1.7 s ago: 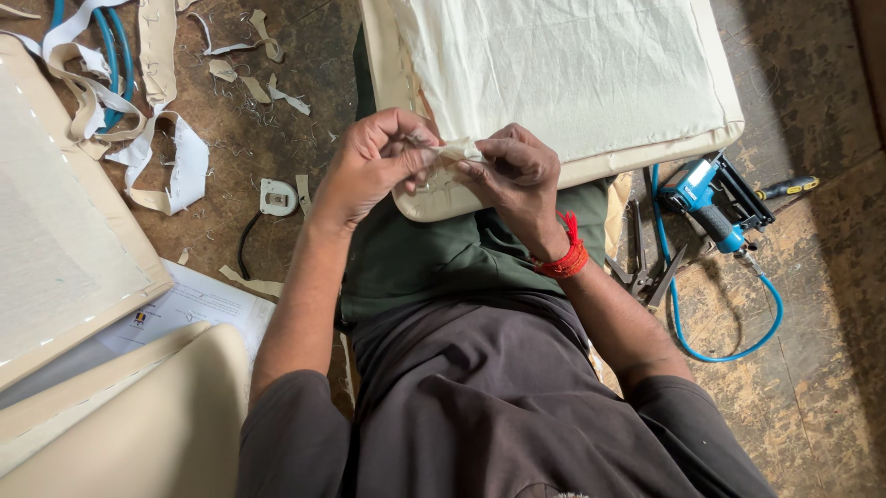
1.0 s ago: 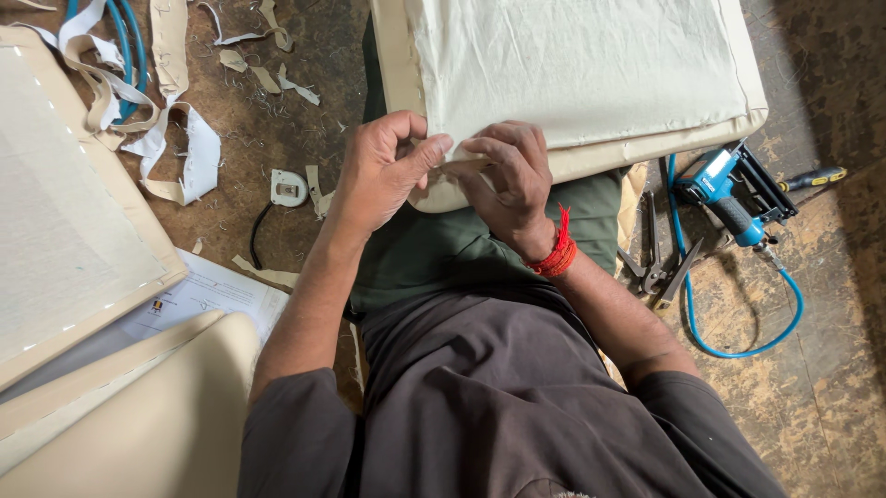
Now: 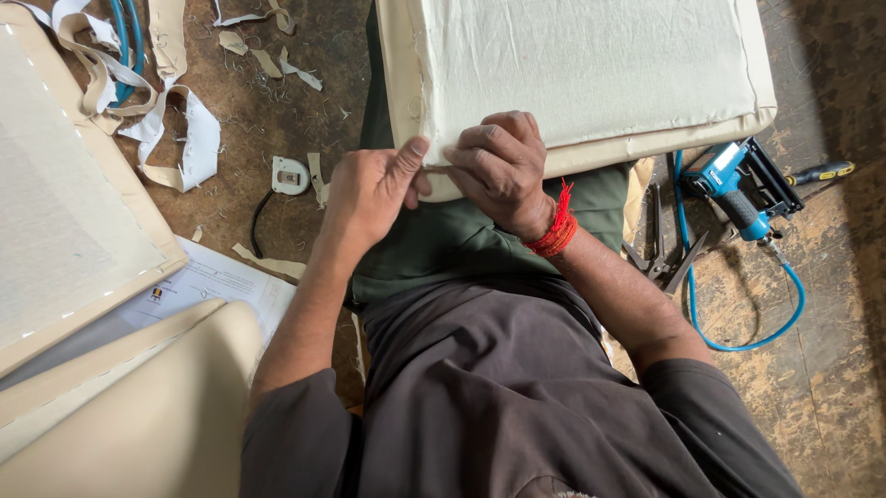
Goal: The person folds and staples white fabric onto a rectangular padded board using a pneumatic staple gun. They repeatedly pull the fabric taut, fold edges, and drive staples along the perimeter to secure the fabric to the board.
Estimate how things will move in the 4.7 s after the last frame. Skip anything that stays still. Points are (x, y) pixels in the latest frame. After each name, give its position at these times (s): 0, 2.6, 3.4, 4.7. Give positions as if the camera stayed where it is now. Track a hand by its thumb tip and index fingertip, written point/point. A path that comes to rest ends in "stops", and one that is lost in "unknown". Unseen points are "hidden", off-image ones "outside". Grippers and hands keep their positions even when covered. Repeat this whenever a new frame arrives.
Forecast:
padded board covered with white fabric: (570, 62) (556, 71) (568, 46) (565, 80)
left hand: (421, 149)/(418, 191) (562, 182)/(533, 207) (547, 179)/(526, 198) (532, 163)/(521, 175)
right hand: (447, 165)/(454, 154) (617, 106)/(648, 59) (558, 169)/(554, 186) (559, 167)/(552, 183)

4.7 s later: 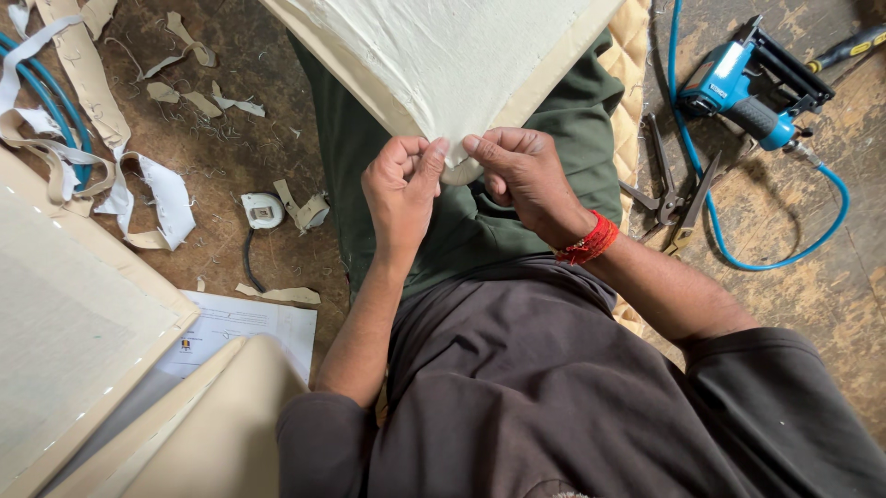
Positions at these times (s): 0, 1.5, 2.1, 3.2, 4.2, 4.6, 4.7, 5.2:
padded board covered with white fabric: (450, 41) (453, 42) (448, 48) (464, 56) (452, 70) (463, 54) (471, 53) (421, 42)
left hand: (443, 144)/(437, 158) (459, 127)/(450, 152) (452, 124)/(447, 152) (444, 146)/(461, 131) (455, 157)/(476, 155) (458, 161)/(477, 154) (462, 158)/(479, 151) (474, 186)/(487, 195)
right hand: (474, 140)/(473, 158) (470, 146)/(467, 161) (457, 154)/(462, 134) (465, 164)/(463, 157) (494, 192)/(482, 157) (625, 121)/(639, 86) (705, 91)/(754, 48) (731, 116)/(759, 53)

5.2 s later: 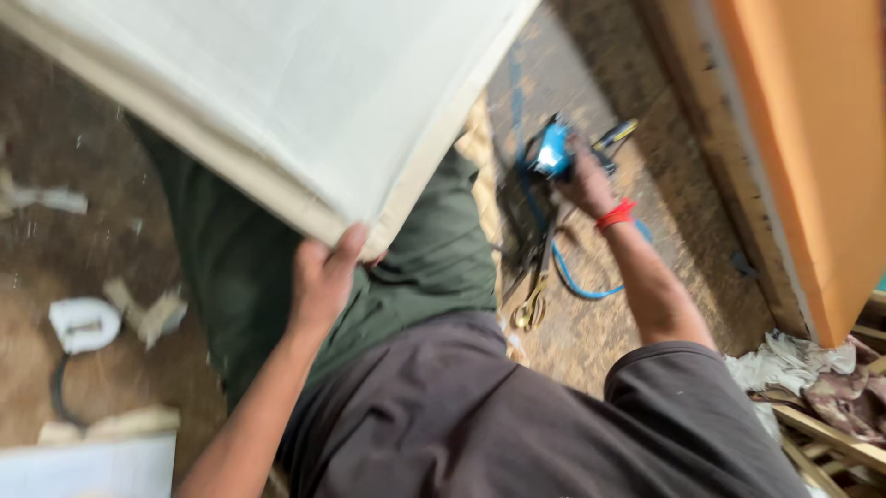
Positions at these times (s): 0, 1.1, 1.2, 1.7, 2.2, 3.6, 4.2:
padded board covered with white fabric: (305, 69) (360, 119) (361, 119) (356, 118) (354, 118) (336, 13) outside
blue pneumatic staple gun: (565, 152) (432, 261) (432, 260) (444, 266) (455, 266) (542, 187) (538, 206)
left hand: (362, 225)/(373, 233) (372, 221)/(378, 216) (372, 221)/(379, 217) (374, 219)/(380, 215) (375, 219)/(383, 220) (356, 207)/(363, 200) (329, 217)/(345, 213)
right hand: (558, 175)/(573, 131) (452, 300)/(455, 270) (451, 301)/(454, 272) (455, 312)/(452, 285) (464, 320)/(456, 293) (534, 214)/(567, 174) (555, 161)/(566, 139)

